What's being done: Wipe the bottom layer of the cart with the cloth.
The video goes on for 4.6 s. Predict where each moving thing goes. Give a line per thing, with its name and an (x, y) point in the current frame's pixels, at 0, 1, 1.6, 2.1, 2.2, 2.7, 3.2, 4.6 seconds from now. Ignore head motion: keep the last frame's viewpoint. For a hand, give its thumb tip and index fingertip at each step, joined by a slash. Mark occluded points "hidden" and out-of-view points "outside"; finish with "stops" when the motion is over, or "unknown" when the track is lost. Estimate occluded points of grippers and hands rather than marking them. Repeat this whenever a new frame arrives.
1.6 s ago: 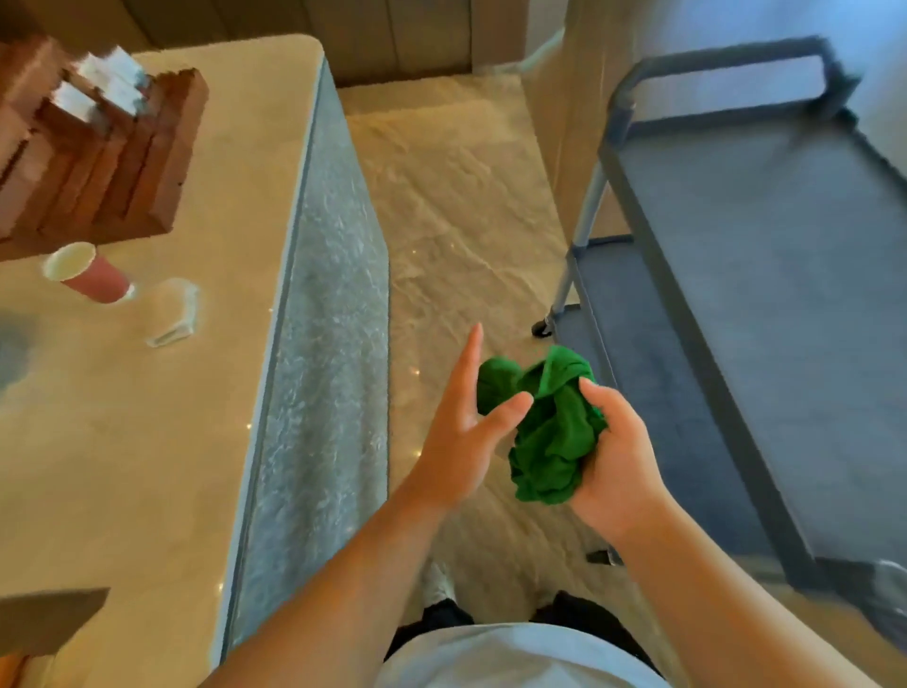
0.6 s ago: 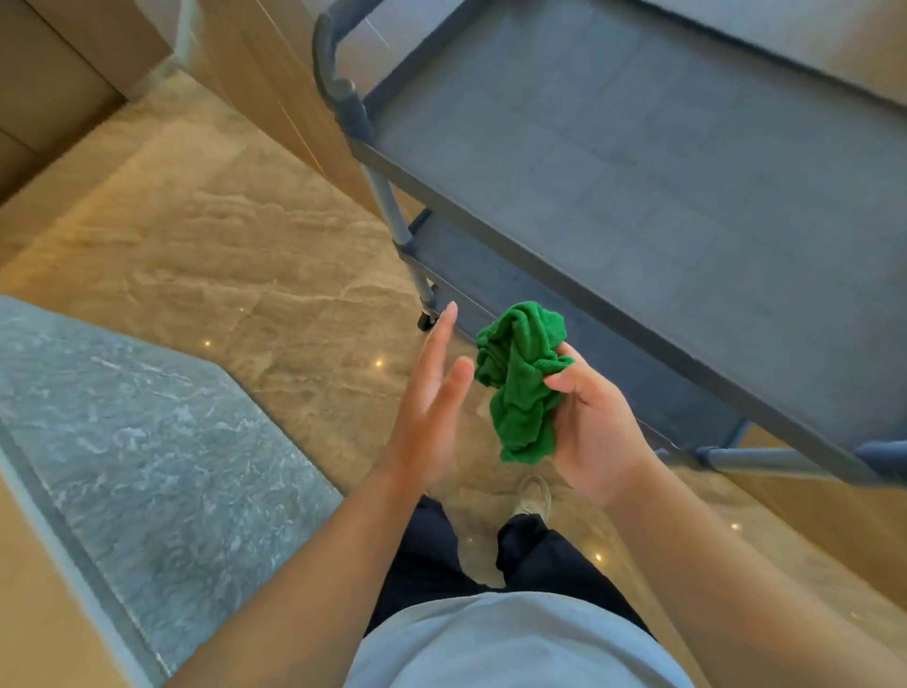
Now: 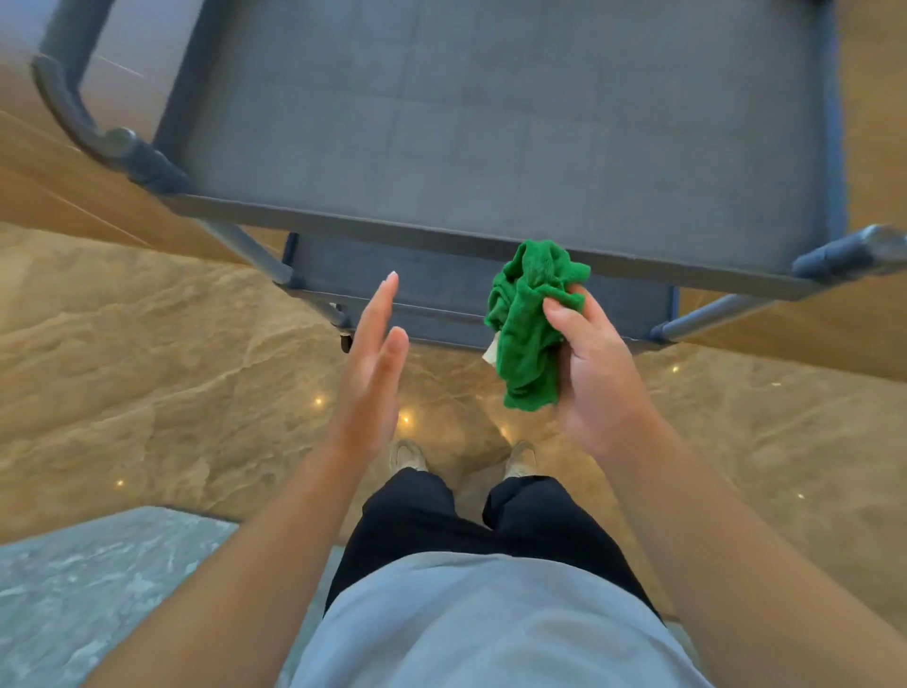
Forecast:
green cloth: (531, 321) (501, 346) (491, 352) (568, 338) (570, 339) (546, 332) (546, 320) (511, 312)
left hand: (406, 322)/(399, 277) (426, 326)/(416, 299) (437, 337)/(436, 340) (484, 338)/(478, 324) (491, 345)/(482, 323) (487, 337)/(482, 313) (486, 337)/(476, 308) (492, 333)/(474, 307)
right hand: (543, 309)/(525, 284) (509, 331)/(502, 323) (497, 339)/(488, 335) (580, 326)/(575, 322) (582, 327)/(576, 324) (528, 338)/(541, 340) (524, 321)/(551, 310) (492, 321)/(503, 305)

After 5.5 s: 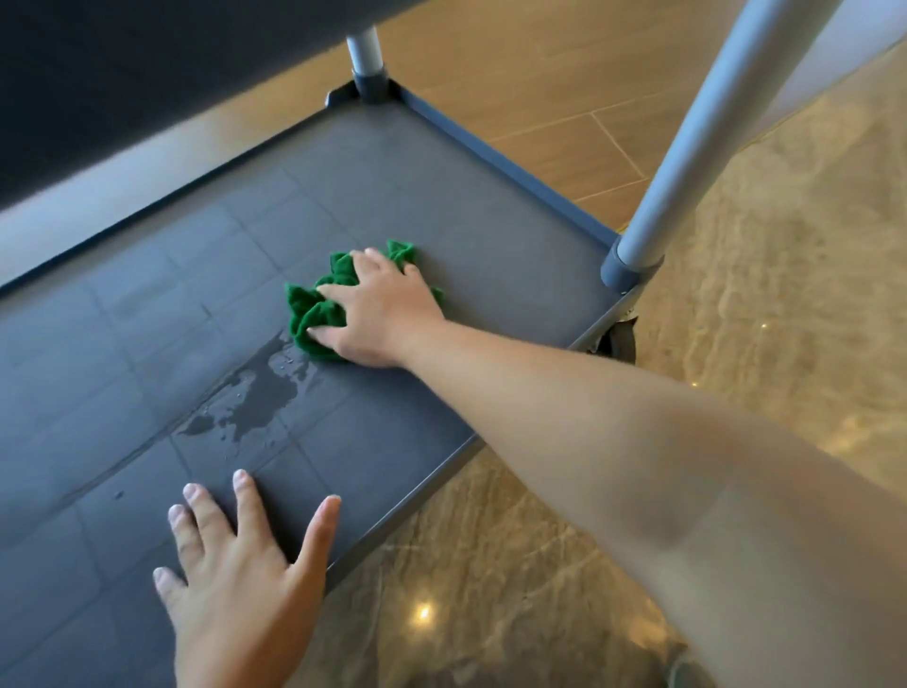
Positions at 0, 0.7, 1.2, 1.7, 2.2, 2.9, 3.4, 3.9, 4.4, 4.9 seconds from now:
green cloth: (340, 295) (369, 282) (229, 409) (345, 328) (434, 213) (236, 365) (255, 294) (203, 365) (21, 669) (278, 453)
left hand: (332, 491)/(236, 465) (156, 587)/(34, 573) (177, 561)/(80, 541) (193, 530)/(101, 517) (265, 476)/(167, 456) (262, 478)/(154, 462) (254, 488)/(141, 469) outside outside outside
right hand: (310, 329)/(320, 287) (351, 298)/(370, 252) (206, 469)/(202, 411) (345, 355)/(343, 315) (412, 213)/(436, 183) (231, 393)/(226, 373) (224, 336)/(248, 272) (165, 414)/(193, 356) outside (290, 514)/(256, 429)

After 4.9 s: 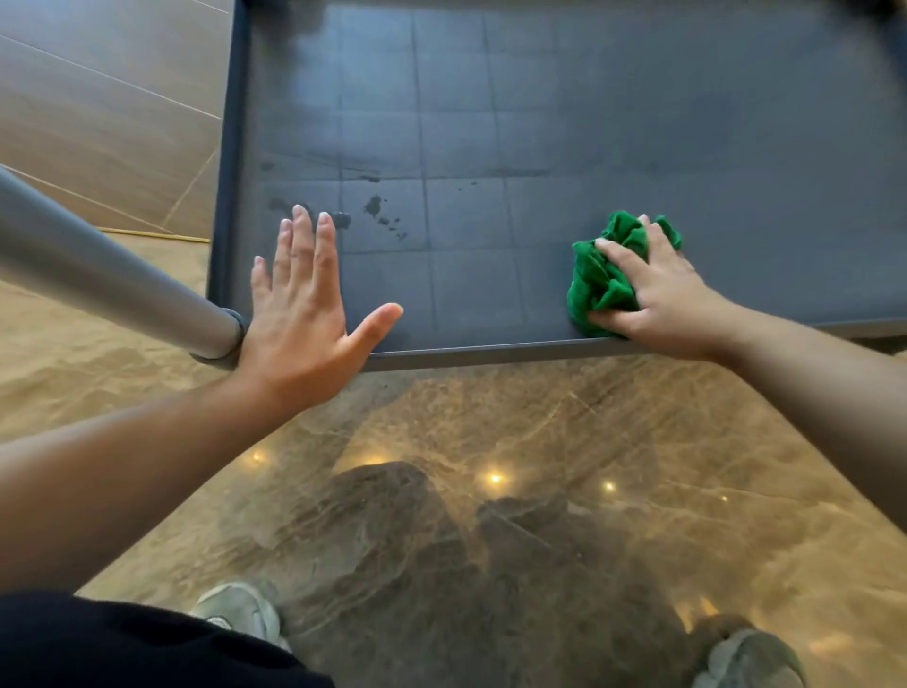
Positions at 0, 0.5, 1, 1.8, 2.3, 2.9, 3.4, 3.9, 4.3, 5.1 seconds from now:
green cloth: (609, 270) (388, 260) (377, 273) (253, 192) (291, 161) (335, 125) (381, 280) (441, 138) (485, 137) (566, 144)
left hand: (393, 303)/(321, 216) (401, 304)/(323, 208) (384, 283)/(301, 200) (376, 290)/(299, 200) (388, 297)/(318, 209) (402, 298)/(332, 201) (398, 287)/(324, 195) (424, 329)/(323, 192) (425, 314)/(331, 193) (403, 284)/(319, 190)
right hand: (588, 316)/(598, 240) (362, 330)/(349, 233) (376, 339)/(335, 306) (262, 181)/(238, 150) unknown

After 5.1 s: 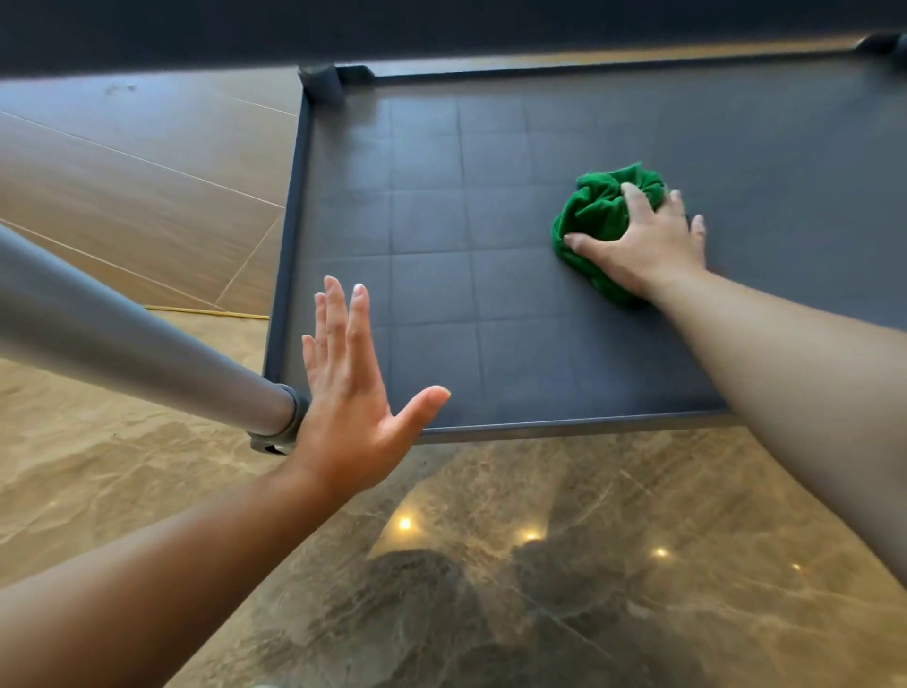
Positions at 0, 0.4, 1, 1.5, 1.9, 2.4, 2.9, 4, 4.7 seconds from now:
green cloth: (602, 220) (399, 266) (402, 350) (373, 219) (382, 230) (518, 337) (577, 319) (759, 304) (675, 246)
left hand: (446, 379)/(363, 283) (449, 392)/(369, 291) (448, 392)/(370, 292) (436, 379)/(367, 282) (437, 372)/(363, 280) (425, 360)/(354, 280) (533, 414)/(445, 314) (735, 383)/(632, 292) (782, 395)/(627, 295)
right hand: (568, 237)/(625, 189) (377, 308)/(378, 261) (397, 428)/(370, 379) (364, 244)/(374, 196) (362, 263)/(374, 224) (533, 367)/(523, 309) (554, 358)/(552, 305) (745, 324)/(739, 280) (680, 258)/(661, 229)

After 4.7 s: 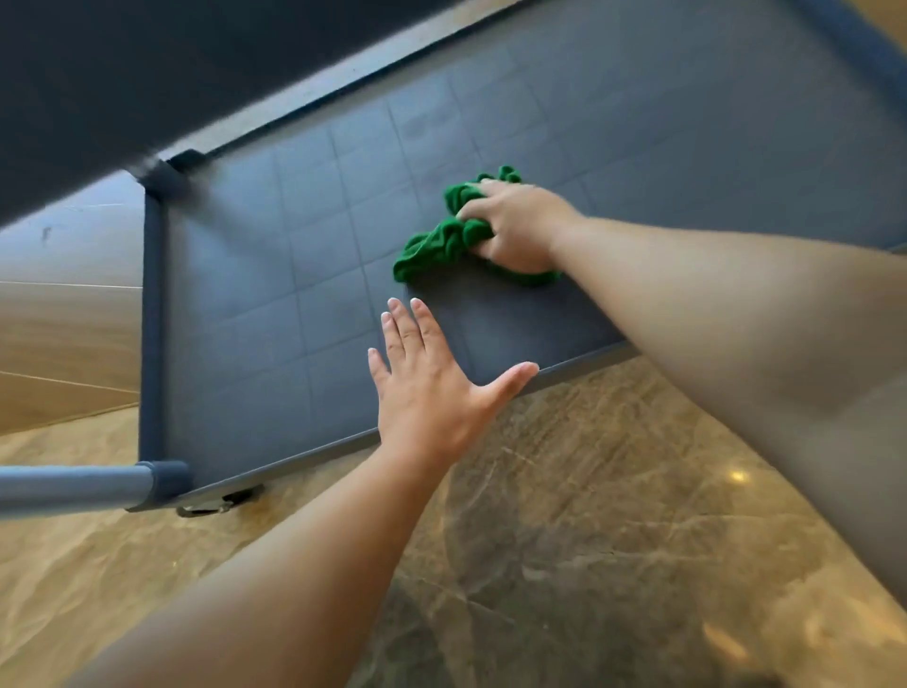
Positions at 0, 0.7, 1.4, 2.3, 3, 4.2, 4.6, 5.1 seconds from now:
green cloth: (465, 231) (467, 275) (784, 204) (726, 152) (569, 204) (560, 193) (501, 199) (334, 293)
left hand: (529, 364)/(409, 301) (531, 370)/(419, 289) (515, 362)/(412, 292) (702, 289)/(646, 233) (685, 299)/(655, 287) (373, 405)/(347, 327) (313, 417)/(286, 354) (307, 430)/(251, 350)
right hand: (467, 244)/(452, 218) (472, 312)/(464, 285) (842, 188)/(827, 148) (751, 135)/(788, 86) (559, 220)/(554, 172) (567, 193)/(560, 141) (471, 218)/(503, 165) (304, 334)/(298, 276)

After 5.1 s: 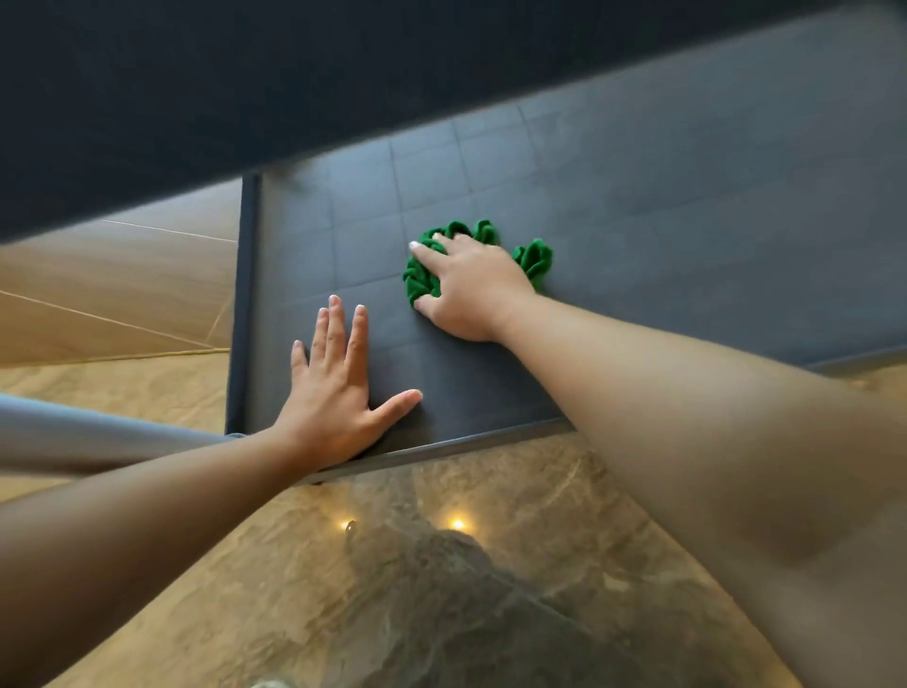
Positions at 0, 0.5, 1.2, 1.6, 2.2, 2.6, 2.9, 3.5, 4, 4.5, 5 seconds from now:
green cloth: (451, 258) (558, 253) (331, 304) (443, 261) (701, 237) (480, 332) (470, 357) (442, 539) hidden hidden hidden
left hand: (419, 392)/(358, 304) (416, 381)/(347, 296) (313, 324)/(260, 289) (335, 328)/(290, 283) (413, 338)/(342, 287) (419, 354)/(361, 299) (502, 401)/(498, 351) unknown
right hand: (416, 295)/(413, 236) (515, 192)/(549, 166) (302, 354)/(281, 319) (432, 273)/(435, 226) (679, 238)/(729, 211) (456, 364)/(464, 310) (459, 297)/(445, 303) (557, 495)/(464, 329) unknown

